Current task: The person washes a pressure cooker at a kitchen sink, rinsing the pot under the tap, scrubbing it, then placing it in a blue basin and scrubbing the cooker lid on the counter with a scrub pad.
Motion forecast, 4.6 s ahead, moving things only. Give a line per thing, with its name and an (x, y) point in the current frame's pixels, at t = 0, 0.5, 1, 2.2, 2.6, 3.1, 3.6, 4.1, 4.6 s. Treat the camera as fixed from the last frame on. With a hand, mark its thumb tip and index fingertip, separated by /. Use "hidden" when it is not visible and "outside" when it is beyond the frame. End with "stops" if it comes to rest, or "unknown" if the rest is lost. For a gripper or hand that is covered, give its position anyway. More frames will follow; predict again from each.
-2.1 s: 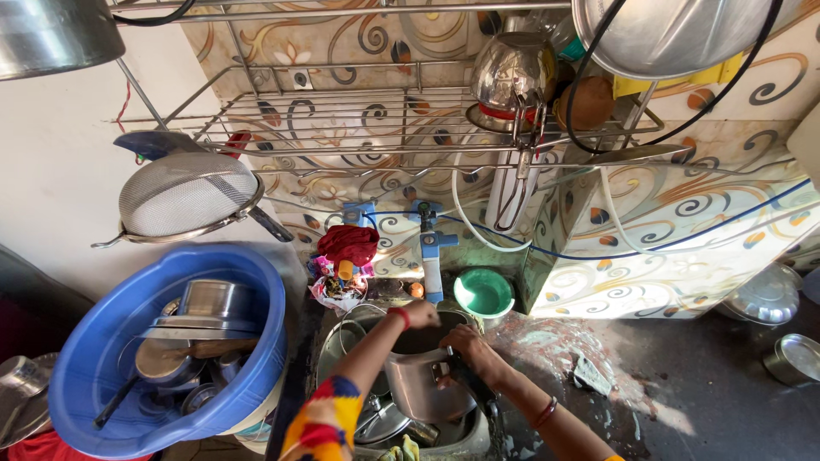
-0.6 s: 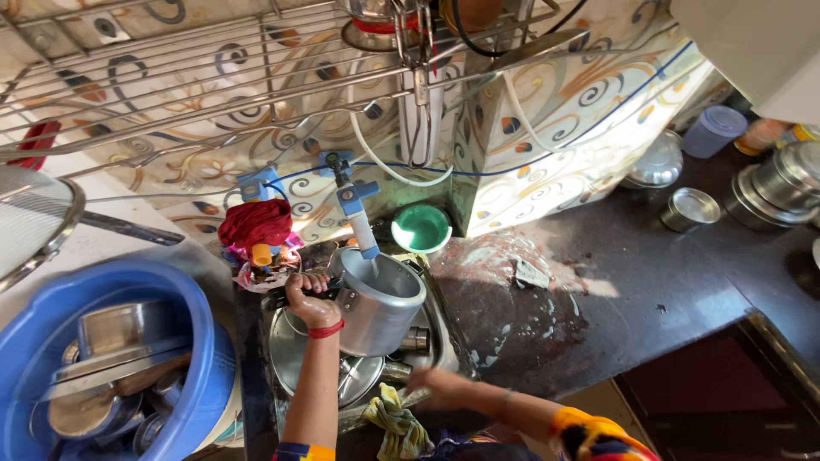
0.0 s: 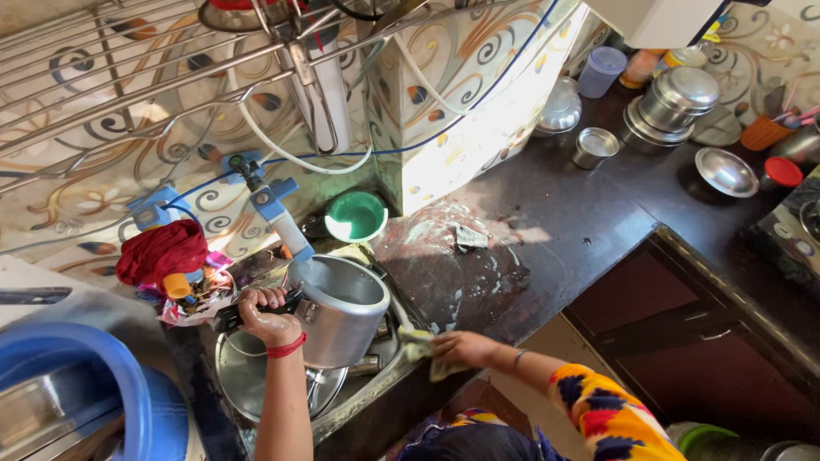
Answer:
aluminium pressure cooker pot: (338, 311) (337, 307) (329, 323) (325, 316) (324, 318) (327, 320) (325, 322) (328, 323) (312, 338)
yellow-green striped cloth: (429, 351) (500, 280) (482, 272) stops
left hand: (249, 294)/(259, 305) (237, 319)/(244, 324) (258, 322)/(262, 330) (246, 309)/(252, 320) (252, 309)/(257, 320) (258, 311)/(262, 322) (255, 318)/(259, 329) (267, 322)/(271, 334) (334, 266)/(335, 275)
right hand: (445, 374)/(437, 369) (466, 262)/(456, 262) (319, 329)/(320, 322) (353, 319)/(349, 327) (331, 346)/(331, 347) (315, 349)/(319, 356) (335, 314)/(333, 329) (338, 364)/(317, 363) (321, 311)/(320, 287)

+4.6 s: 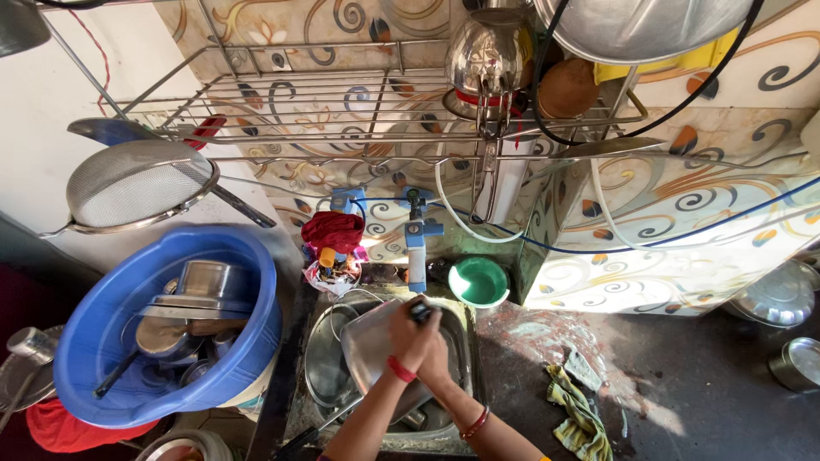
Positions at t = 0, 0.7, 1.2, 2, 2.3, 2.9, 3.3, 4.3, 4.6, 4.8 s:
aluminium pressure cooker pot: (388, 356) (419, 338) (440, 320) (460, 338) (442, 345) (352, 354) (353, 354) (408, 366) (398, 373) (384, 381)
tap with blue and white filter: (416, 247) (416, 247) (416, 247) (416, 247) (416, 247) (416, 247) (416, 247) (414, 229) (420, 243) (411, 250)
left hand: (438, 309)/(434, 317) (415, 295)/(394, 276) (441, 352)/(434, 318) (403, 318)/(428, 314) (384, 323)/(412, 319) (286, 366)/(312, 349) (287, 353)/(311, 339) (453, 263)/(447, 234) (444, 292)/(435, 270) (435, 285)/(432, 254)
right hand: (406, 340)/(417, 319) (471, 323)/(457, 322) (480, 337)/(459, 325) (513, 330)/(494, 322) (499, 324)/(477, 322) (428, 288)/(421, 294) (416, 331)/(415, 314) (445, 388)/(453, 382) (448, 394)/(446, 378) (438, 395)/(433, 378)

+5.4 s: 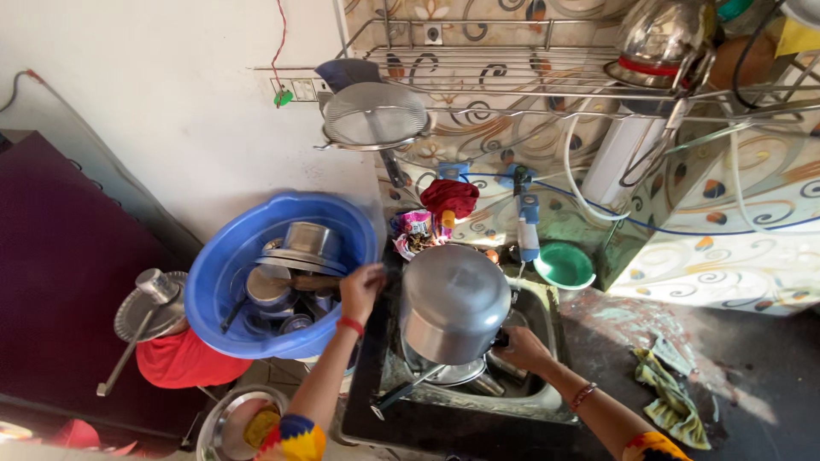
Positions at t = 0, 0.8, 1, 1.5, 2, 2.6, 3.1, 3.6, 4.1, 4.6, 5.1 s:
aluminium pressure cooker pot: (452, 303) (336, 229) (288, 241) (254, 272) (247, 290) (241, 285) stops
pressure cooker lid with long handle: (451, 369) (451, 369) (451, 369) (451, 369) (454, 365) (457, 360) (450, 374) (509, 323) (506, 288) (510, 268) (498, 296)
tap with blue and white filter: (528, 220) (528, 220) (528, 220) (528, 220) (528, 220) (528, 220) (528, 220) (528, 220) (519, 210) (521, 212) (514, 209)
left hand: (378, 279)/(381, 265) (400, 362)/(404, 347) (402, 359)/(405, 344) (404, 357)/(408, 344) (394, 362)/(401, 347) (418, 359)/(410, 353) (420, 401)/(407, 393) (460, 376)/(446, 365) (467, 341)/(455, 333) (482, 323)/(471, 315) (466, 341)/(477, 346)
right hand: (496, 350)/(497, 341) (377, 278)/(386, 272) (342, 278)/(352, 270) (317, 289)/(321, 281) (319, 306)/(324, 288) (552, 340)/(565, 314) (658, 377)/(675, 355) (560, 257)/(572, 234) (523, 189)/(523, 184) (511, 213)/(529, 193) (504, 211)/(524, 192)

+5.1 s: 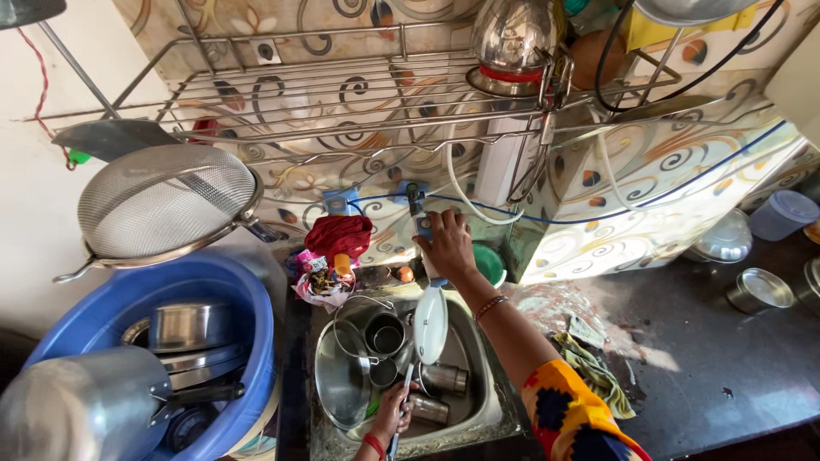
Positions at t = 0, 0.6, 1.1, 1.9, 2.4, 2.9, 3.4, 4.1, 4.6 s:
pressure cooker lid with long handle: (430, 325) (446, 318) (394, 339) (459, 352) (456, 363) (476, 371) (485, 365) (502, 355) (522, 325)
soapy scrub pad: (587, 330) (587, 330) (587, 330) (601, 322) (497, 263) (494, 259) (507, 258) (508, 275) (542, 341)
left hand: (409, 382)/(420, 383) (432, 373)/(451, 378) (406, 370)/(405, 359) (434, 402)/(426, 385) (445, 425)/(431, 408) (454, 428)/(439, 413) (473, 430)/(457, 415) (478, 405)/(463, 388) (497, 367)/(490, 351)
right hand: (416, 240)/(432, 215) (416, 240)/(431, 214) (429, 248)/(443, 220) (600, 325)/(594, 314) (501, 260)/(494, 260) (493, 256)/(491, 258) (499, 254)/(494, 254) (508, 264)/(502, 266) (538, 335)/(540, 328)

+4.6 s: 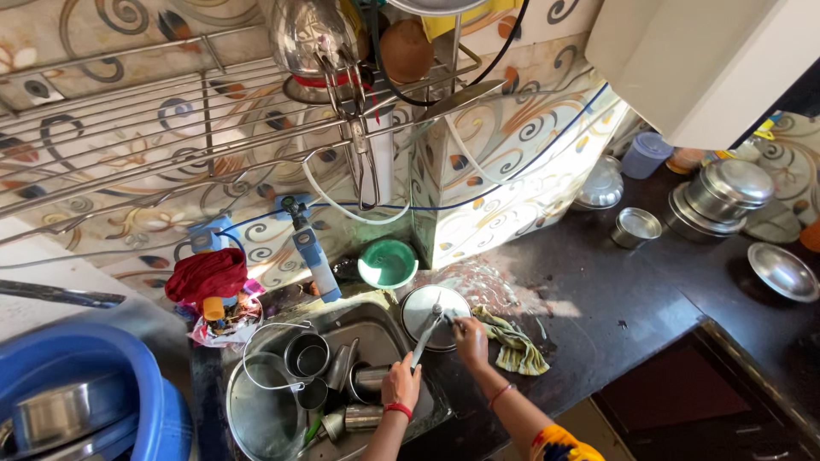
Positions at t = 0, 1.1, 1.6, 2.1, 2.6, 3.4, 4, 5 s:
soapy scrub pad: (456, 327) (451, 312) (464, 296) (474, 295) (474, 306) (470, 335) (472, 319) (469, 319)
left hand: (419, 364)/(411, 349) (415, 367)/(415, 342) (416, 387)/(413, 355) (427, 392)/(423, 364) (411, 379)/(416, 355) (444, 372)/(436, 319) (433, 373)/(438, 325) (453, 360)/(432, 316)
right hand: (451, 322)/(453, 314) (454, 336)/(445, 315) (463, 321)/(457, 299) (478, 309)/(472, 297) (474, 317)/(471, 308) (473, 355)/(468, 338) (470, 333)/(468, 321) (468, 327)/(467, 318)

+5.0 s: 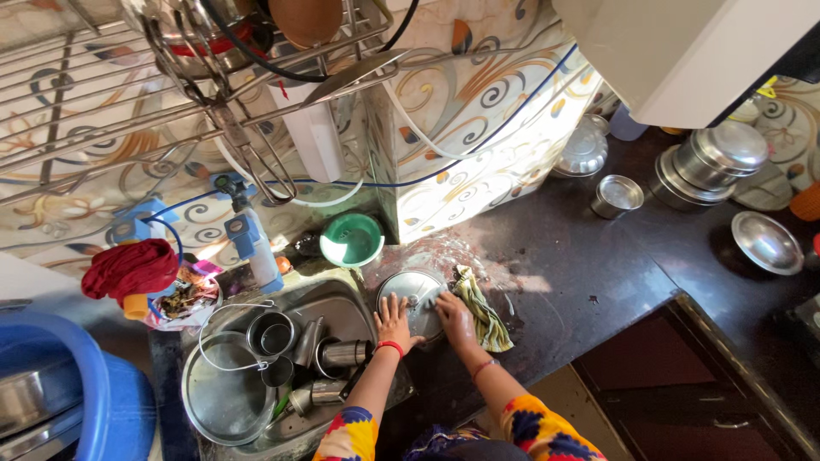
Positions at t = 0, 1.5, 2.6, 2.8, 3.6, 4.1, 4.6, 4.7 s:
soapy scrub pad: (438, 298) (437, 279) (435, 293) (437, 316) (443, 285) (442, 287) (444, 294) (437, 304)
right hand: (437, 306)/(437, 297) (430, 281)/(435, 282) (434, 299)/(435, 297) (436, 324)/(437, 318) (441, 289)/(443, 287) (442, 292)/(446, 290) (442, 298)/(447, 295) (436, 312)/(439, 306)

